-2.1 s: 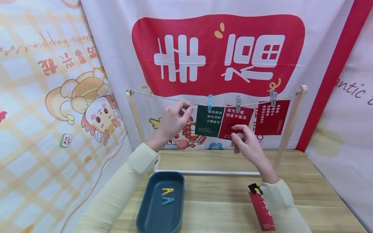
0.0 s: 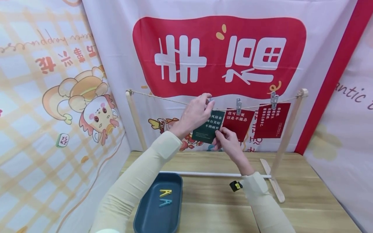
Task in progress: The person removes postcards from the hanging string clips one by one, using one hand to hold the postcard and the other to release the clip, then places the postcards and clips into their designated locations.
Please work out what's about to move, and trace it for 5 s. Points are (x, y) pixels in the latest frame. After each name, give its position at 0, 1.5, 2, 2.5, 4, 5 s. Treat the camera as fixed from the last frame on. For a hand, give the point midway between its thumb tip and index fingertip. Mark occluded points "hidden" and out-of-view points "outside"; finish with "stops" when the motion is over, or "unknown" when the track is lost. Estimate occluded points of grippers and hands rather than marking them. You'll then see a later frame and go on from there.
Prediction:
green postcard: (209, 127) (205, 131) (205, 134) (208, 141) (225, 161) (243, 178)
light blue clothespin: (209, 102) (210, 104) (204, 92) (196, 91) (189, 119) (171, 145)
left hand: (211, 100) (211, 97) (205, 89) (192, 88) (180, 121) (164, 149)
right hand: (212, 132) (210, 136) (210, 141) (212, 147) (229, 164) (249, 182)

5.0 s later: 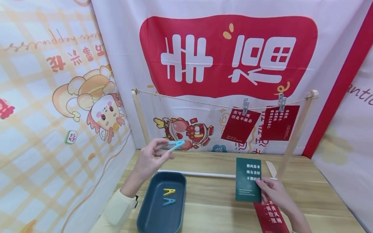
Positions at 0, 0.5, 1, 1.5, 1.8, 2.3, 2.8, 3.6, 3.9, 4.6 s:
green postcard: (248, 180) (257, 190) (261, 200) (267, 209) (271, 211) (270, 209) (271, 211) (270, 213) (269, 213) (268, 218)
light blue clothespin: (175, 144) (170, 157) (171, 175) (173, 191) (173, 196) (175, 200) (173, 201) (170, 205) (169, 208) (169, 208)
left hand: (169, 148) (163, 160) (165, 176) (167, 191) (168, 197) (170, 202) (168, 204) (163, 206) (164, 205) (168, 192)
right hand: (254, 184) (260, 192) (267, 203) (274, 213) (277, 214) (274, 214) (275, 215) (275, 216) (275, 215) (271, 204)

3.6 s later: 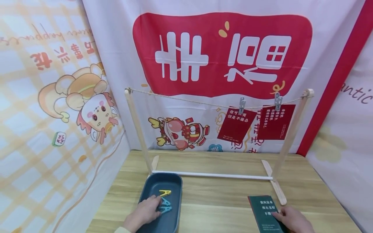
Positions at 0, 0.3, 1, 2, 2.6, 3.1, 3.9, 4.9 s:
green postcard: (267, 214) (267, 216) (264, 231) stops
left hand: (159, 209) (159, 208) (163, 194) (179, 157) (185, 146) (202, 136) (231, 106) (242, 107)
right hand: (271, 215) (271, 215) (268, 203) (262, 165) (264, 150) (255, 144) (242, 136) (238, 137)

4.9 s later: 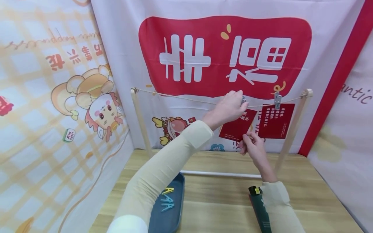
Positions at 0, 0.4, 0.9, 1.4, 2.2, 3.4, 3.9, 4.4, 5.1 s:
red postcard with two-line heading: (238, 127) (238, 126) (238, 127) (237, 128) (234, 129) (232, 134) (236, 139) (238, 145) (244, 153)
gray clothespin: (244, 101) hidden hidden hidden hidden (236, 93) (240, 99) (228, 100) (215, 107)
left hand: (243, 106) (244, 104) (245, 105) (246, 103) (247, 100) (239, 92) (234, 101) (221, 101) (211, 110)
right hand: (240, 135) (239, 135) (238, 136) (238, 137) (235, 139) (235, 145) (239, 150) (242, 156) (248, 164)

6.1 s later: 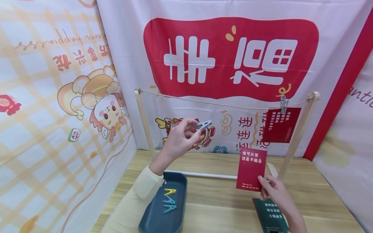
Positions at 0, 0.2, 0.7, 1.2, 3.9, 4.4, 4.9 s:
red postcard with two-line heading: (251, 170) (252, 173) (252, 181) (258, 186) (266, 211) stops
gray clothespin: (203, 126) (198, 129) (189, 142) (177, 152) (168, 213) stops
left hand: (198, 129) (194, 133) (184, 145) (173, 157) (165, 214) (162, 212) (164, 210)
right hand: (257, 180) (257, 183) (258, 191) (262, 195) (276, 221) unknown

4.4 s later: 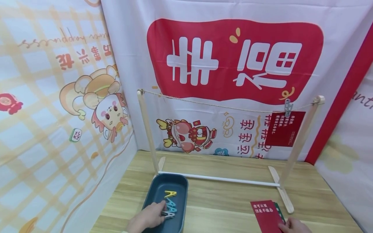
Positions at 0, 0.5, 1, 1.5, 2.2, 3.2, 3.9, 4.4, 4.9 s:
left hand: (163, 215) (164, 212) (169, 206) (177, 197) (185, 179) (196, 152) (214, 138) (238, 123) (263, 109)

